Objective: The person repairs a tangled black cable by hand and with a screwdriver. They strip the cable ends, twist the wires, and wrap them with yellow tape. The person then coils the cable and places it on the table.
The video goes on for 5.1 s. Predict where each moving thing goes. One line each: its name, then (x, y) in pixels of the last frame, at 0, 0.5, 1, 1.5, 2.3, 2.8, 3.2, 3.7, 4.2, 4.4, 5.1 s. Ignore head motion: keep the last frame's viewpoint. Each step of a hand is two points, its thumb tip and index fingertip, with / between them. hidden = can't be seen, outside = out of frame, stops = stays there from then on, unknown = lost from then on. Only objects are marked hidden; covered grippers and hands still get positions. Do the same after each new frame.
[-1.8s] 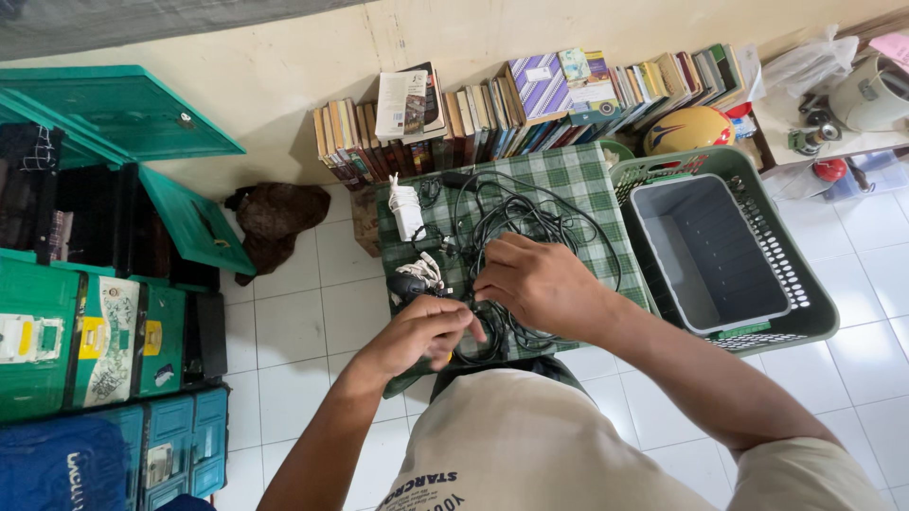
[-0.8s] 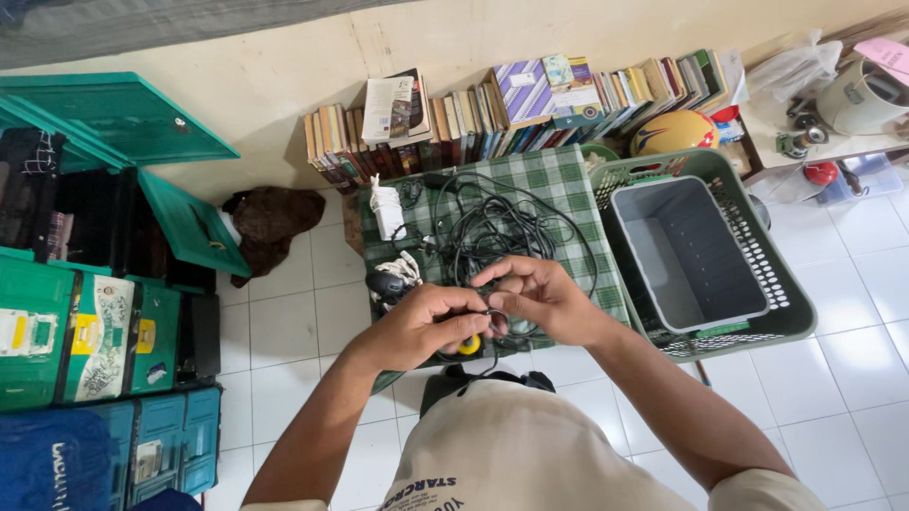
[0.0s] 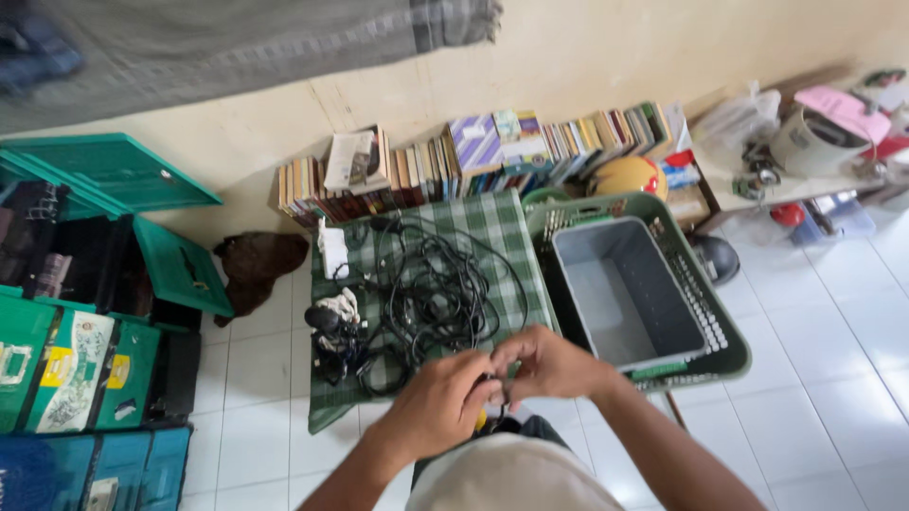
black and yellow soldering iron with black cord: (486, 409) (509, 387) (475, 394) (353, 326) (314, 320) (311, 266) (317, 320) (313, 299) (322, 301) (321, 290) (295, 344)
left hand: (493, 387)/(487, 379) (512, 393)/(496, 407) (484, 362)/(478, 384) (342, 314)/(342, 337) (339, 293)/(349, 312) (315, 260)/(331, 263) (306, 282)/(313, 271) (305, 295)/(312, 282) (290, 305)/(298, 293) (288, 310)/(296, 299) (315, 312)/(316, 324)
right hand: (505, 399)/(489, 381) (523, 359)/(526, 346) (502, 323)/(514, 315) (542, 207)/(539, 191) (346, 268)/(343, 261) (323, 277)/(311, 263) (339, 274)/(325, 253) (354, 266)/(340, 241) (425, 193)/(423, 194) (429, 199)/(427, 196) (338, 305)/(341, 295)

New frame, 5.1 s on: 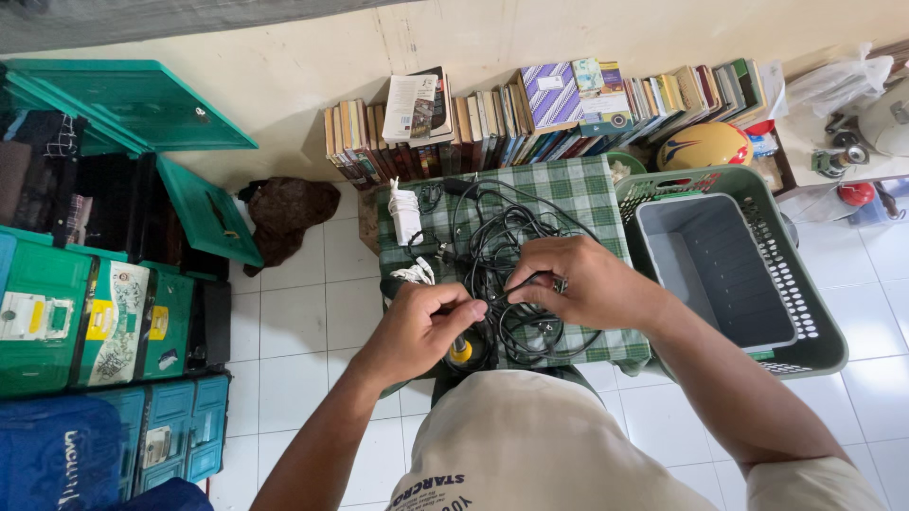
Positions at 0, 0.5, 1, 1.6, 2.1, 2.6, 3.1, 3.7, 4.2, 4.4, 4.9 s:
black and yellow soldering iron with black cord: (462, 343) (469, 291) (467, 292) (506, 350) (497, 318) (494, 313) (495, 319) (471, 286) (486, 290) (509, 337) (505, 337)
left hand: (481, 308)/(474, 319) (464, 270)/(467, 276) (481, 295)/(479, 283) (490, 310)/(482, 301) (485, 308)/(485, 323) (486, 300)/(480, 313) (483, 310)/(486, 332) (467, 275)/(472, 273) (480, 303)/(484, 294) (483, 311)/(490, 302) (490, 309)/(482, 295)
right hand: (515, 302)/(516, 291) (503, 299)/(513, 298) (481, 328)/(487, 319) (500, 331)/(489, 307) (511, 278)/(531, 286) (583, 221)/(597, 227) (554, 312)/(538, 289) (517, 291)/(522, 294) (516, 287)/(515, 277) (493, 283)/(474, 280) (486, 334)/(490, 304)

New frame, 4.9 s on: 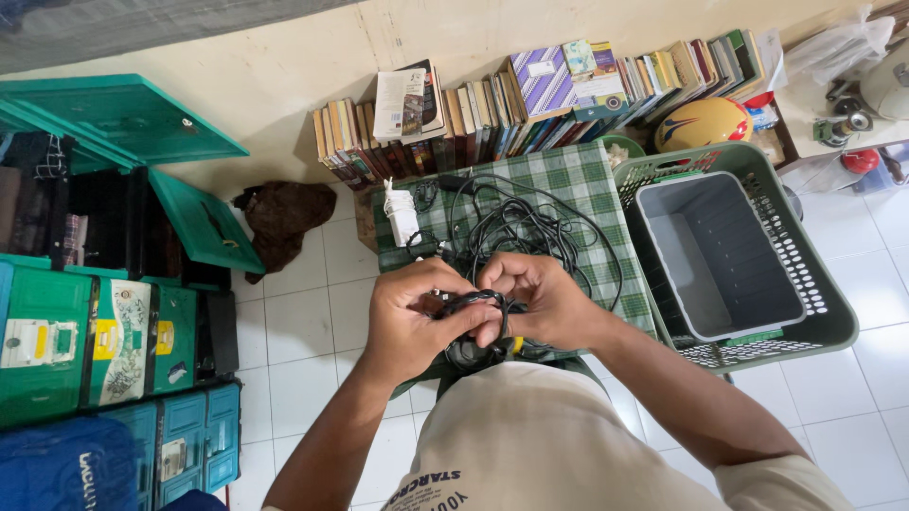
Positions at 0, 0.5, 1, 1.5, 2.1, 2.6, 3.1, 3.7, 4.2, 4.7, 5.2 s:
black and yellow soldering iron with black cord: (503, 335) (495, 316) (478, 337) (463, 315) (494, 303) (480, 306) (520, 307) (595, 286) (645, 262) (701, 304) (674, 266)
left hand: (485, 307)/(477, 294) (486, 303)/(481, 299) (438, 291)/(432, 293) (479, 295)/(475, 299) (459, 291)/(455, 301) (471, 307)/(460, 294) (485, 293)/(476, 290) (575, 268)/(572, 280) (644, 274)/(639, 264) (679, 285)/(679, 276) (657, 261)/(653, 248)
right hand: (484, 333)/(486, 302) (529, 273)/(532, 267) (664, 193)/(644, 176) (505, 322)/(489, 319) (504, 274)/(505, 270) (511, 292)/(518, 280) (539, 293)/(548, 281) (624, 294)/(631, 286) (692, 288)/(692, 283) (648, 299)/(634, 291) (710, 164)/(726, 163)

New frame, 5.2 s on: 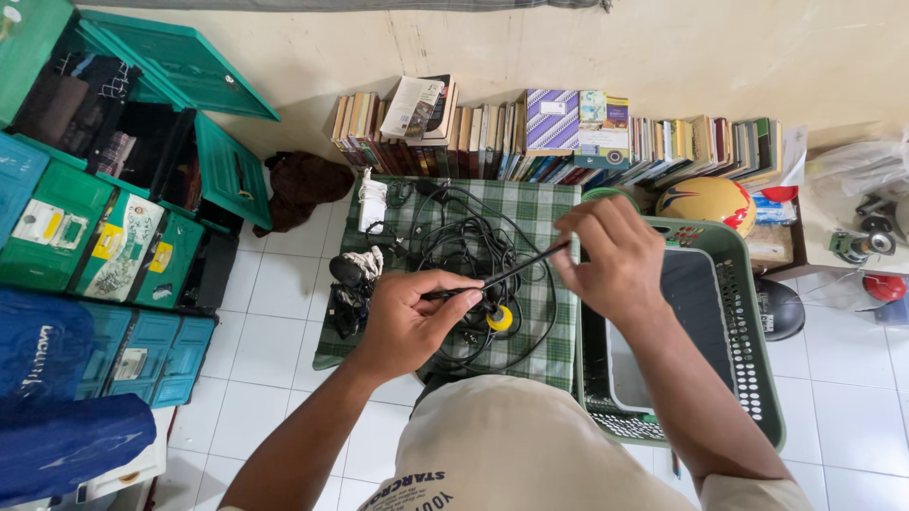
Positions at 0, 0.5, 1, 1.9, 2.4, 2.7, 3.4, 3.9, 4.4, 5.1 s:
black and yellow soldering iron with black cord: (494, 309) (473, 311) (472, 308) (473, 290) (497, 330) (482, 336) (496, 357) (481, 329) (493, 334) (476, 342)
left hand: (472, 298)/(479, 286) (467, 301)/(471, 298) (467, 311)/(455, 311) (461, 288)/(466, 287) (464, 332)/(458, 321) (464, 345)/(449, 325) (467, 339)/(475, 321) (470, 328)/(464, 324) (457, 313)/(454, 311) (459, 326)/(450, 321)
right hand: (568, 227)/(573, 228) (540, 289)/(522, 260) (485, 311)/(494, 308) (467, 320)/(468, 307) (480, 305)/(456, 296) (473, 316)/(468, 330) (476, 346)/(462, 338) (510, 321)/(523, 310) (571, 250)/(596, 265) (499, 330)/(504, 327)

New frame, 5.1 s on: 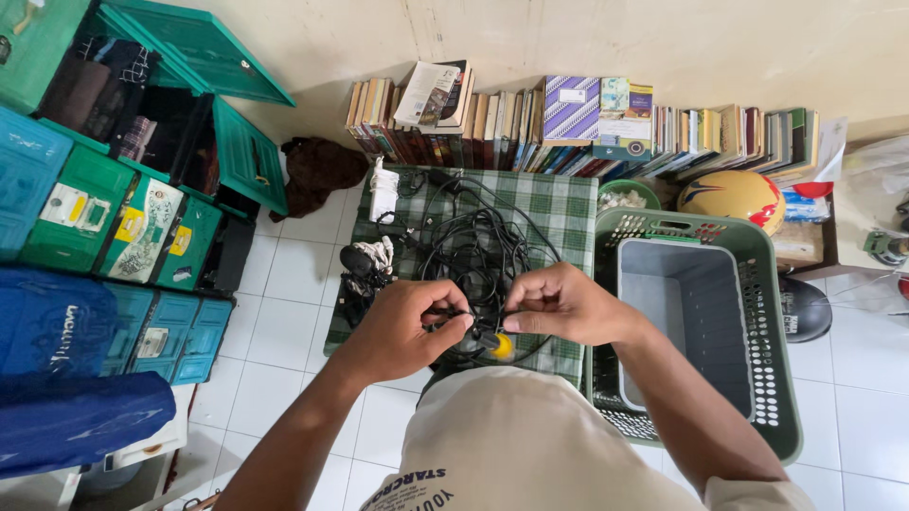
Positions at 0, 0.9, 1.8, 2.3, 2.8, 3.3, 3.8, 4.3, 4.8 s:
black and yellow soldering iron with black cord: (487, 338) (517, 283) (509, 355) (520, 367) (517, 372) (487, 339) (477, 341) (482, 319) (451, 333)
left hand: (470, 322)/(461, 316) (480, 290)/(481, 279) (480, 319)/(482, 307) (487, 339)/(480, 325) (482, 347)/(481, 335) (483, 324)/(476, 319) (475, 324)/(465, 327) (470, 291)/(474, 300) (483, 300)/(491, 318)
right hand: (511, 326)/(516, 324) (495, 318)/(497, 315) (497, 331)/(483, 310) (492, 352)/(485, 333) (484, 345)/(490, 336) (531, 285)/(529, 279) (562, 296)/(522, 287) (491, 304)/(493, 286) (515, 301)/(517, 282)

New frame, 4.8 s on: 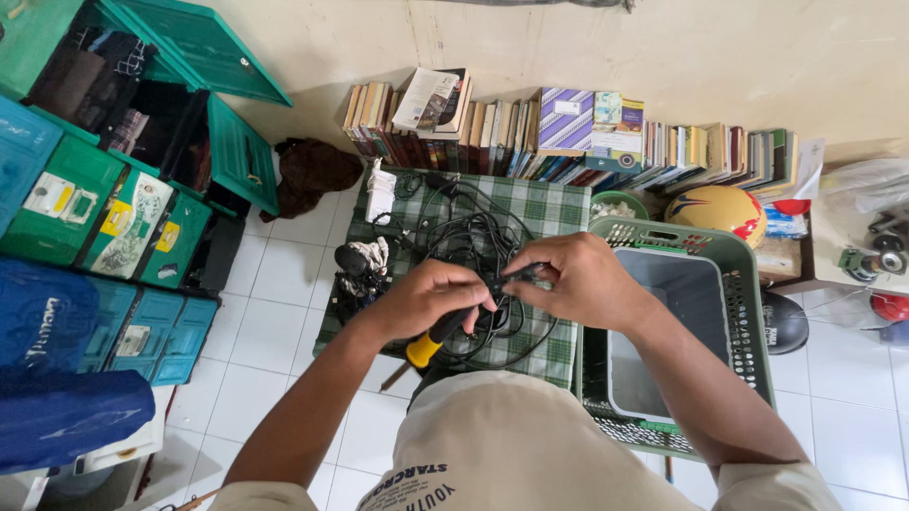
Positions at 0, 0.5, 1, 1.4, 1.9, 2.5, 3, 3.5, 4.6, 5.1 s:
black and yellow soldering iron with black cord: (447, 325) (451, 308) (470, 297) (476, 306) (478, 323) (463, 326) (412, 315) (325, 308) (332, 288) (317, 302)
left hand: (480, 293)/(487, 312) (471, 258)/(485, 272) (487, 295)/(497, 289) (494, 311)/(497, 301) (494, 325)/(495, 315) (482, 331)/(485, 320) (422, 321)/(423, 314) (368, 277)/(374, 280) (333, 294)/(340, 282) (356, 283)/(360, 293)
right hand: (512, 293)/(514, 275) (498, 303)/(490, 276) (506, 298)/(490, 264) (501, 318)/(490, 279) (563, 254)/(573, 253) (529, 273)/(526, 263) (449, 305)/(453, 303) (355, 291)/(349, 275) (343, 301)/(353, 299) (374, 285)/(371, 259)

